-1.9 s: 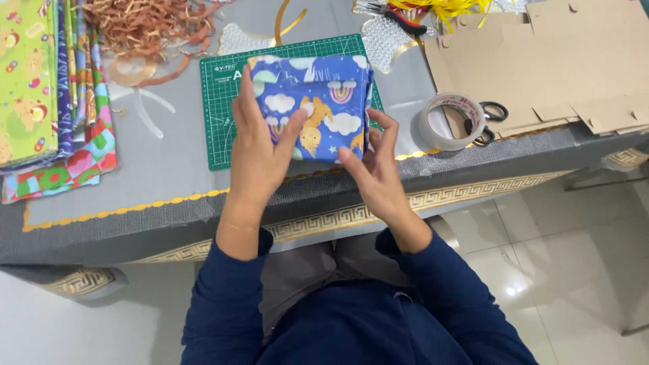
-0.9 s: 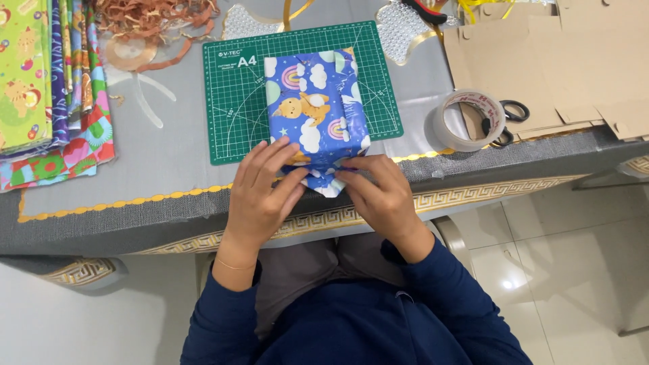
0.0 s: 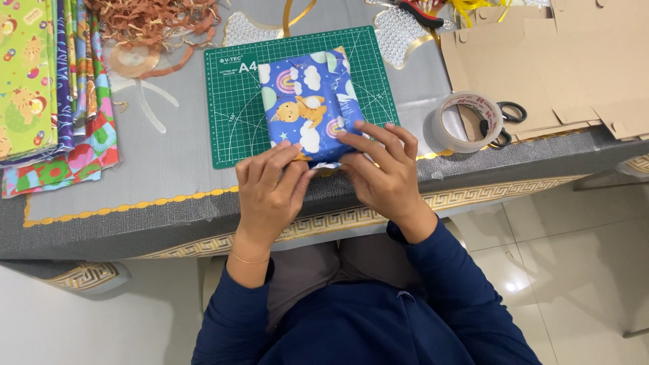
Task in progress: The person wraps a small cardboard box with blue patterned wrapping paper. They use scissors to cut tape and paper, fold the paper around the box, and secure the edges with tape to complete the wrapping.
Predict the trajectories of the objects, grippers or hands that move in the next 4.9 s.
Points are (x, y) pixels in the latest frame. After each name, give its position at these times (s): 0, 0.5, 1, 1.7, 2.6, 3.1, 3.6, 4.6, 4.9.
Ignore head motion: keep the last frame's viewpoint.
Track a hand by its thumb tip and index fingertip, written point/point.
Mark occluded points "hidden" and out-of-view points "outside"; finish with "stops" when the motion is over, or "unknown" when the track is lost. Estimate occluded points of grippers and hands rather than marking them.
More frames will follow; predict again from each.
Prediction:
box wrapped in blue patterned paper: (310, 107) (313, 107) (312, 104) (312, 106) (317, 104) (323, 93) (320, 117) stops
roll of clear tape: (467, 122) (467, 122) (467, 122) (467, 122) (467, 122) (474, 129) (461, 158) (427, 199) (443, 185)
left hand: (314, 169)/(304, 170) (323, 170)/(320, 170) (321, 175)/(318, 178) (322, 174)/(319, 179) (325, 172)/(317, 164) (328, 137)/(325, 136) (342, 163)/(340, 142) (408, 209)/(406, 205) (440, 215)/(436, 216)
right hand: (335, 157)/(343, 163) (338, 162)/(343, 166) (329, 173)/(330, 172) (327, 176)/(327, 176) (337, 158)/(350, 153) (433, 151)/(451, 133) (461, 189)/(462, 180) (412, 226)/(418, 221) (429, 208)/(431, 204)

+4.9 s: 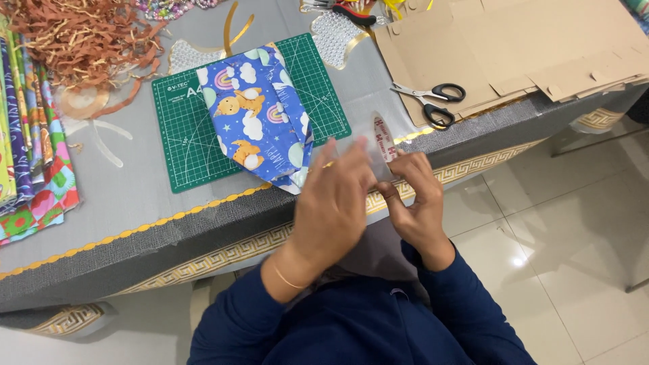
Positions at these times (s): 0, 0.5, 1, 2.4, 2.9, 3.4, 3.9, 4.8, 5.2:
roll of clear tape: (375, 150) (373, 144) (374, 144) (378, 144) (376, 143) (405, 112) stops
black-handled scissors: (432, 101) (432, 100) (451, 97) (432, 126) (439, 97) stops
left hand: (371, 175)/(368, 178) (367, 158)/(375, 126) (376, 158)/(372, 121) (375, 163)/(380, 121) (379, 162)/(375, 117) (341, 167)/(321, 131) (306, 212)/(296, 188) (266, 150)/(269, 145) (270, 155)/(269, 157)
right hand: (379, 178)/(380, 174) (438, 111)/(443, 98) (462, 116)/(456, 85) (442, 149)/(433, 105) (456, 98)/(446, 96) (383, 138)/(397, 74) (312, 202)/(311, 178) (300, 174)/(273, 147) (310, 164)/(292, 156)

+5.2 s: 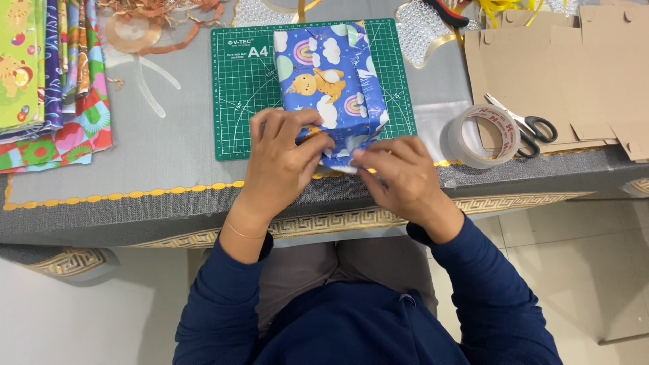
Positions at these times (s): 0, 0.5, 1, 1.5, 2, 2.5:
box wrapped in blue patterned paper: (330, 88) (325, 82) (324, 81) (323, 79) (319, 73) (323, 81)
left hand: (325, 146)/(324, 148) (332, 144)/(326, 145) (333, 146)/(327, 148) (329, 144)/(335, 130) (329, 140)/(334, 128) (330, 153)/(337, 139)
right hand: (363, 165)/(352, 154) (354, 136)/(363, 115) (350, 141)/(346, 140) (352, 126)/(349, 131) (347, 121)/(344, 108) (344, 126)/(345, 136)

